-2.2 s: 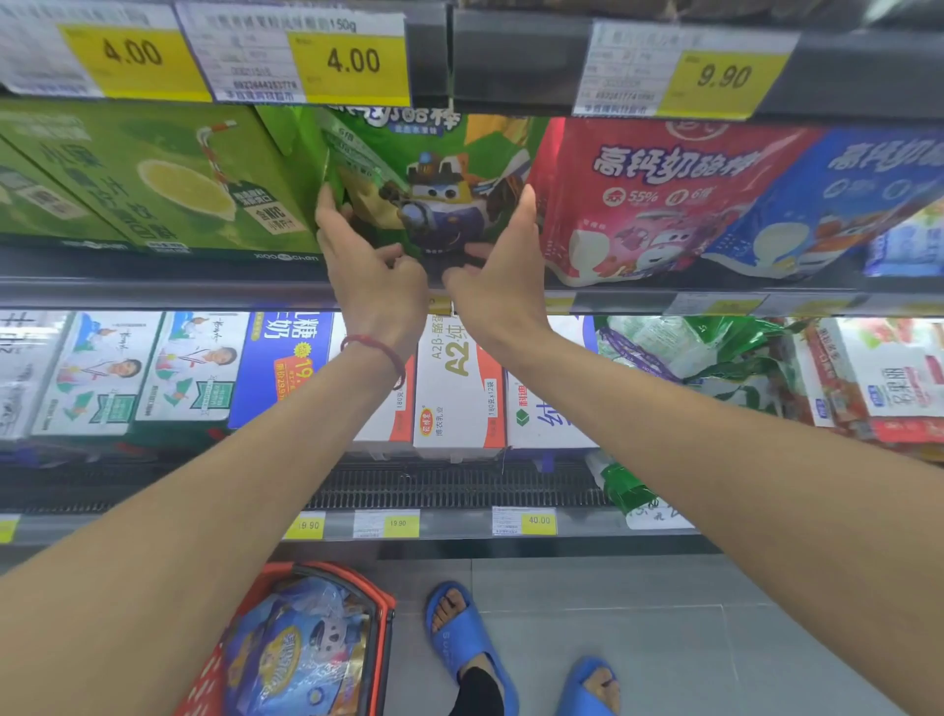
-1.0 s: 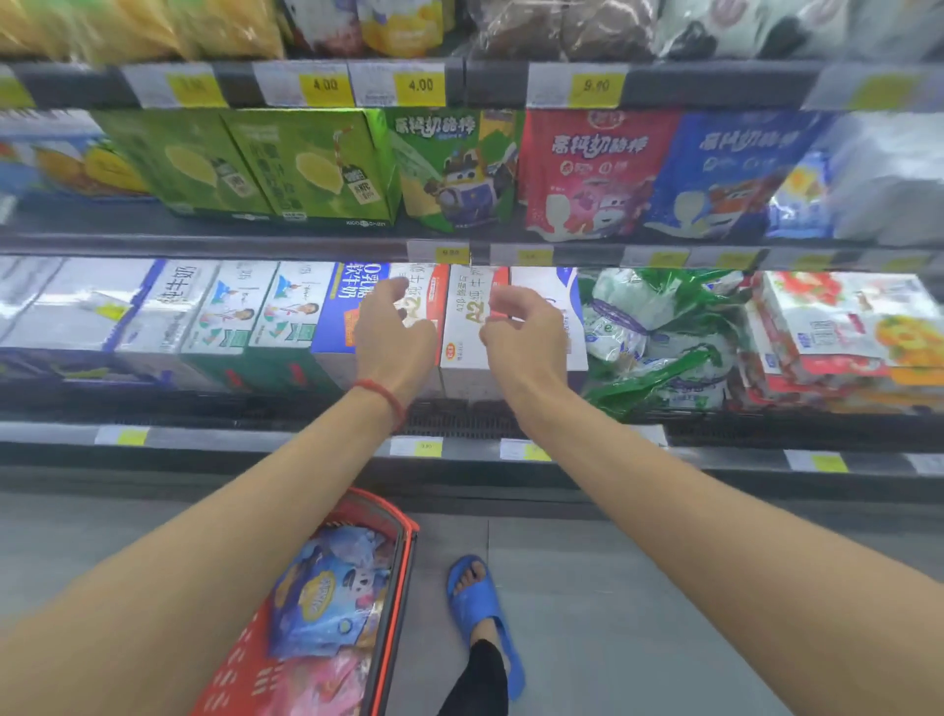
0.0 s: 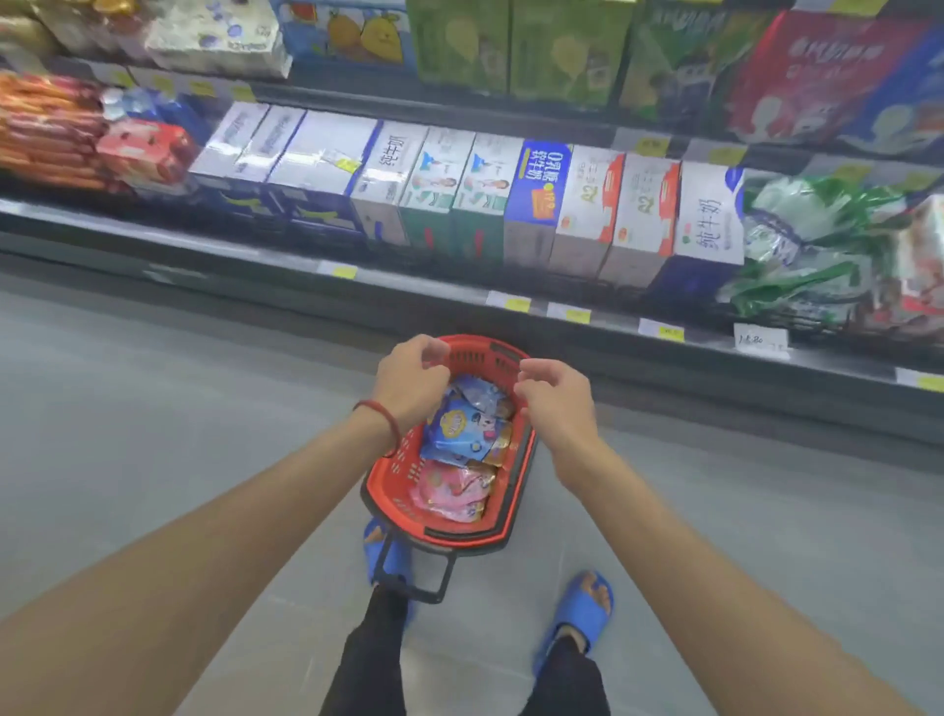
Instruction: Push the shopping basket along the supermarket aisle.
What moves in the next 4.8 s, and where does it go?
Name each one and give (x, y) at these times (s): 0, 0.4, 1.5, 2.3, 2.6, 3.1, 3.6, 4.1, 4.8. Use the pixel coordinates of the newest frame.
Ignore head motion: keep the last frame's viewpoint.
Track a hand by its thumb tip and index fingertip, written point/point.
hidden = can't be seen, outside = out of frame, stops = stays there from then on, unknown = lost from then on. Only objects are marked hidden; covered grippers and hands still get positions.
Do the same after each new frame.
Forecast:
red shopping basket: (454, 443) (454, 443) (469, 454) (518, 468) (556, 453) (728, 553) outside outside outside
left hand: (439, 373)/(450, 354) (381, 411)/(386, 403) (406, 426)/(393, 416) (443, 405)/(416, 383) (472, 373)/(458, 358) (755, 452)/(722, 411) outside outside outside
right hand: (524, 389)/(519, 364) (474, 451)/(475, 434) (516, 469)/(538, 473) (635, 497)/(657, 514) (692, 526)/(731, 559) outside outside outside outside

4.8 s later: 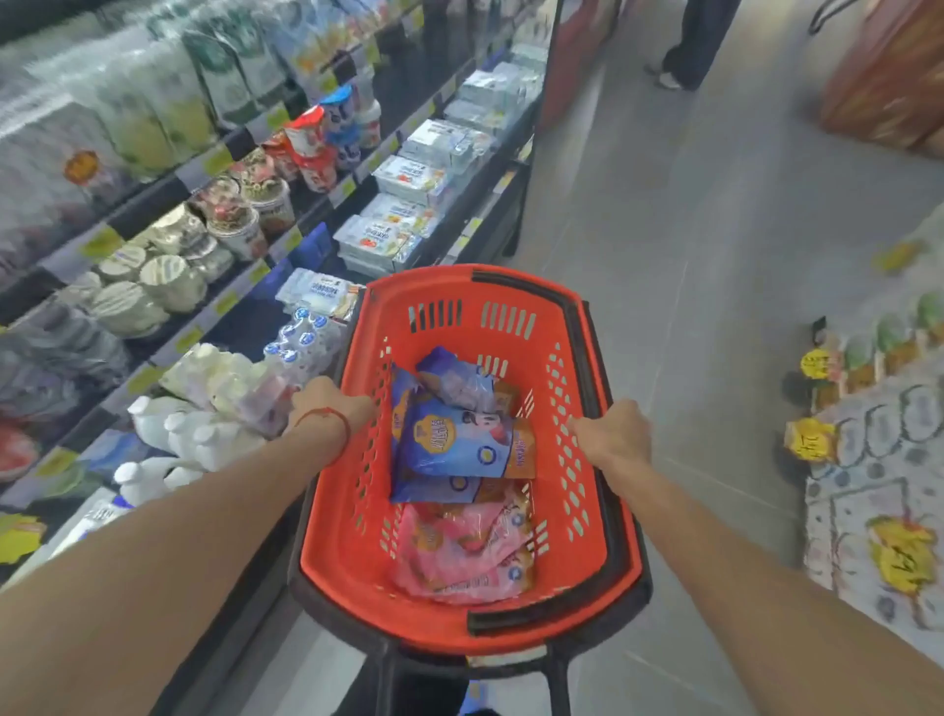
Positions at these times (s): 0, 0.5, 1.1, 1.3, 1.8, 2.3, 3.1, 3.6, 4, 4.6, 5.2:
red shopping basket: (472, 461) (548, 264) (589, 182) (581, 190) (573, 233) (564, 313) (533, 333) (534, 329) (533, 321) (536, 316) (531, 327)
left hand: (376, 410)/(345, 407) (481, 230)/(460, 235) (533, 194)/(519, 209) (533, 208)/(518, 226) (555, 267)/(547, 284) (551, 352)/(543, 365) (518, 368)/(510, 377) (521, 361)/(508, 369) (531, 355)/(511, 365) (574, 343)/(560, 363) (588, 349)/(568, 364)
right hand: (565, 412)/(592, 424) (613, 239)/(631, 249) (606, 150)/(611, 155) (588, 160)/(594, 165) (576, 207)/(586, 200) (568, 286)/(576, 275) (537, 308)/(550, 297) (541, 301)/(551, 299) (535, 295)/(541, 292) (553, 294)/(533, 283) (553, 305)/(532, 284)

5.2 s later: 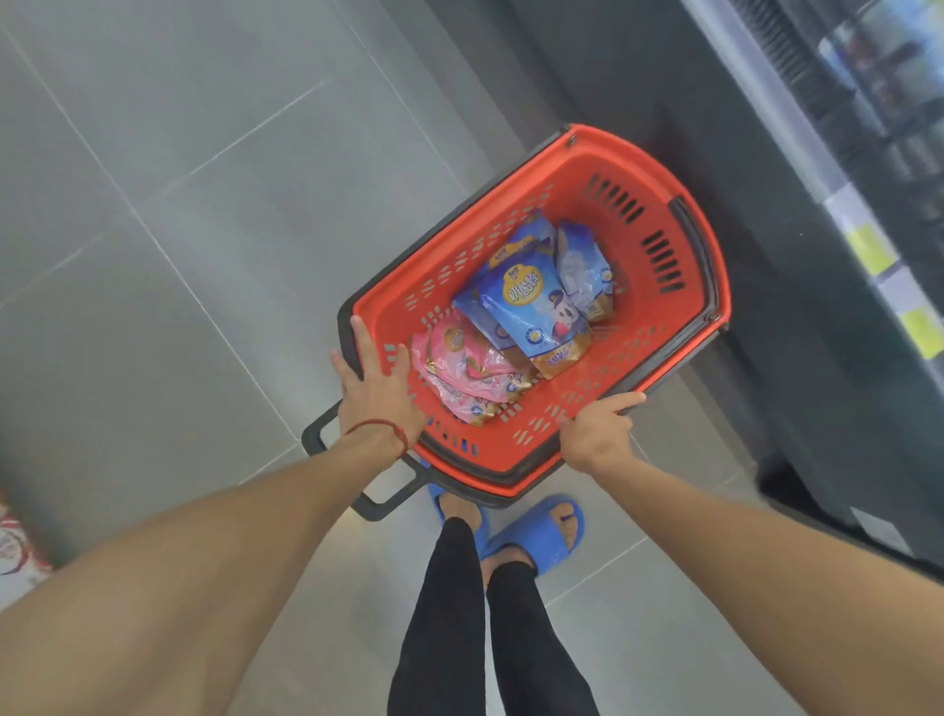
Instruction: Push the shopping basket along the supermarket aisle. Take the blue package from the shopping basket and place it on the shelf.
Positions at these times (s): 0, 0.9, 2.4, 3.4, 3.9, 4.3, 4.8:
red shopping basket: (528, 317) (544, 315) (522, 343) stops
blue cheese stick pouch: (534, 303) (534, 303) (527, 317) (500, 340) (527, 363) (512, 356) (500, 277)
blue cheese stick pouch: hidden hidden (567, 285) (547, 318) (538, 303) (542, 303) (572, 238)
left hand: (410, 406)/(404, 343) (498, 448)/(503, 408) (509, 306)/(484, 296) (497, 312)/(496, 312) (546, 312)/(535, 309) (534, 308)/(512, 306) (528, 239)/(515, 255)
right hand: (563, 415)/(646, 400) (624, 415)/(617, 402) (543, 288)/(569, 250) (567, 323)/(555, 306) (557, 310)/(545, 298) (560, 302)/(553, 301) (593, 246)/(600, 240)

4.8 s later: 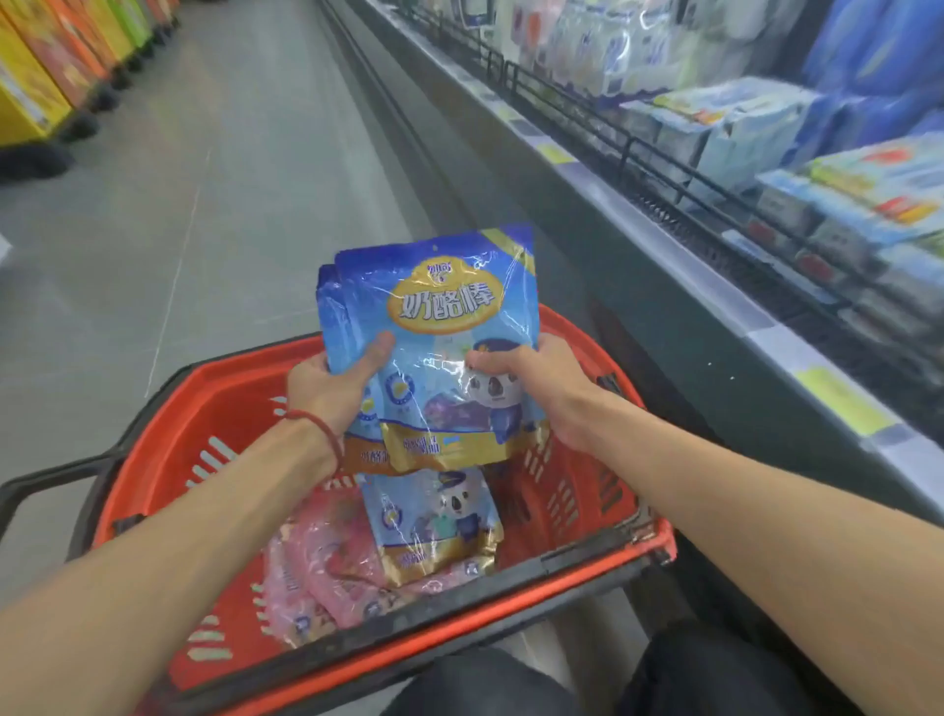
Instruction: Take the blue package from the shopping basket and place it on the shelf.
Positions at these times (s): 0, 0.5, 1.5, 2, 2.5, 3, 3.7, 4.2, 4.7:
blue cheese stick pouch: (339, 362) (419, 219) hidden hidden hidden hidden hidden hidden hidden
blue cheese stick pouch: (443, 347) (547, 183) hidden hidden hidden hidden hidden hidden hidden
left hand: (389, 333)/(381, 359) (455, 138)/(436, 208) unknown
right hand: (472, 366)/(480, 360) (569, 218)/(599, 220) unknown

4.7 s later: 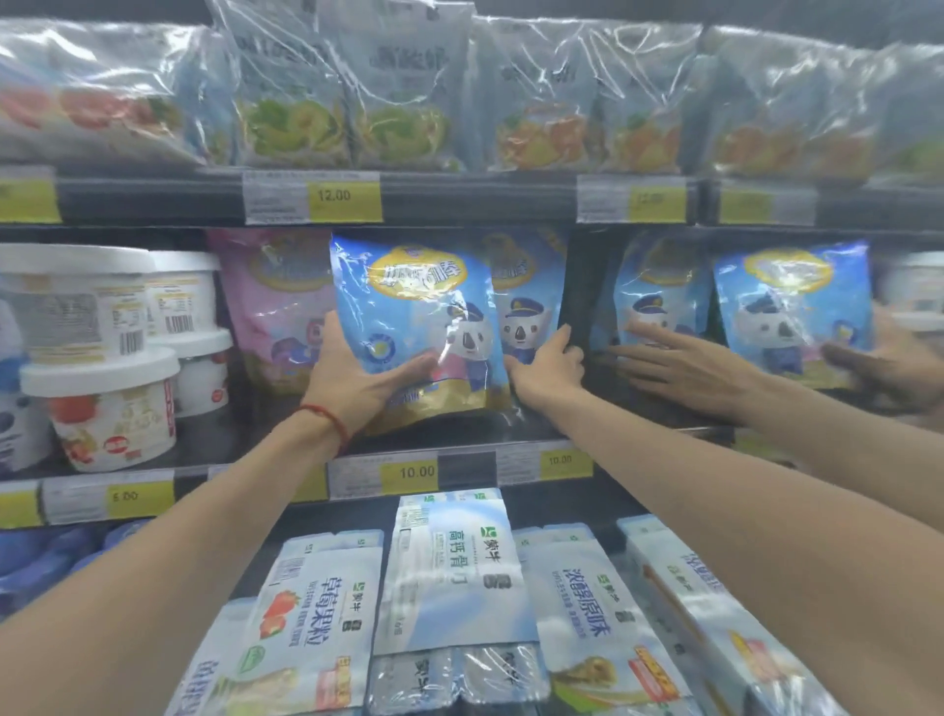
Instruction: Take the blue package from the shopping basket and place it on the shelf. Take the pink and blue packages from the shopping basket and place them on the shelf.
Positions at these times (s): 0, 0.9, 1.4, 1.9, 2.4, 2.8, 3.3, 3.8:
blue cheese stick pouch: (417, 328) (495, 305) (500, 309) (504, 313) (504, 313) hidden hidden hidden
left hand: (433, 364)/(378, 321) (481, 363)/(432, 323) (490, 383)/(419, 324) (411, 396)/(405, 377) outside unknown
right hand: (503, 350)/(567, 326) (499, 362)/(557, 321) (511, 364)/(574, 319) (462, 419)/(465, 380) outside unknown

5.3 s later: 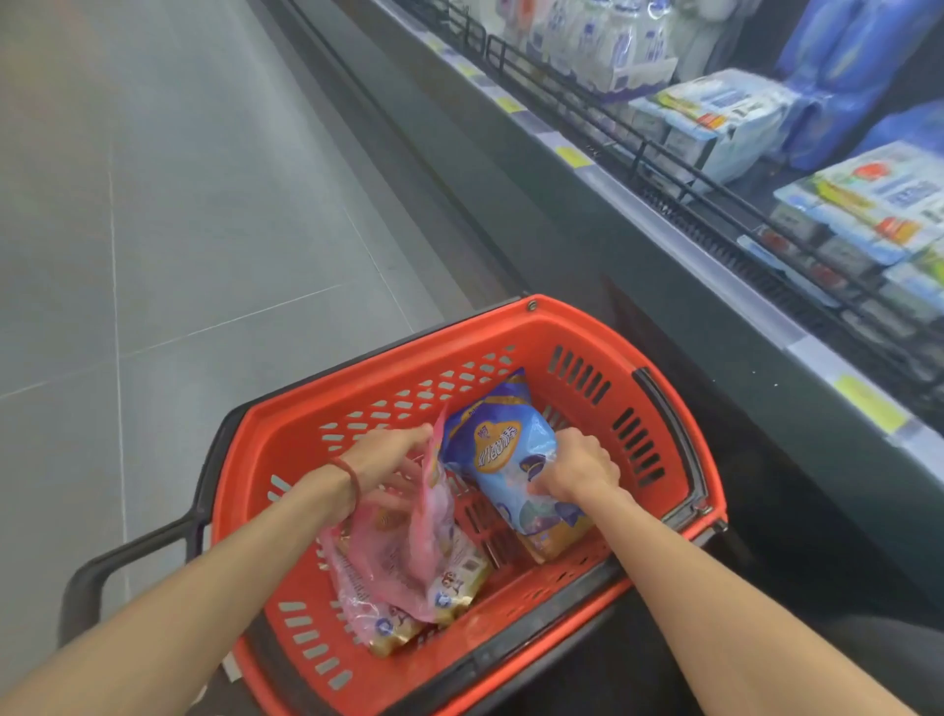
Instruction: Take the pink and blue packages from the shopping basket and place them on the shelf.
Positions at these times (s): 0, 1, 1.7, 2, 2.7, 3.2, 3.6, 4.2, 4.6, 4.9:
blue cheese stick pouch: (516, 472) (529, 447) (610, 378) (730, 296) outside hidden hidden hidden hidden hidden
pink cheese stick pouch: (425, 509) (485, 483) (485, 407) (520, 303) outside hidden hidden hidden hidden hidden
left hand: (432, 443)/(433, 462) (489, 493)/(455, 484) (483, 392)/(444, 407) (515, 286)/(488, 323) outside unknown
right hand: (532, 485)/(557, 455) (558, 462)/(568, 444) (621, 410)/(647, 411) (718, 336)/(751, 337) outside unknown

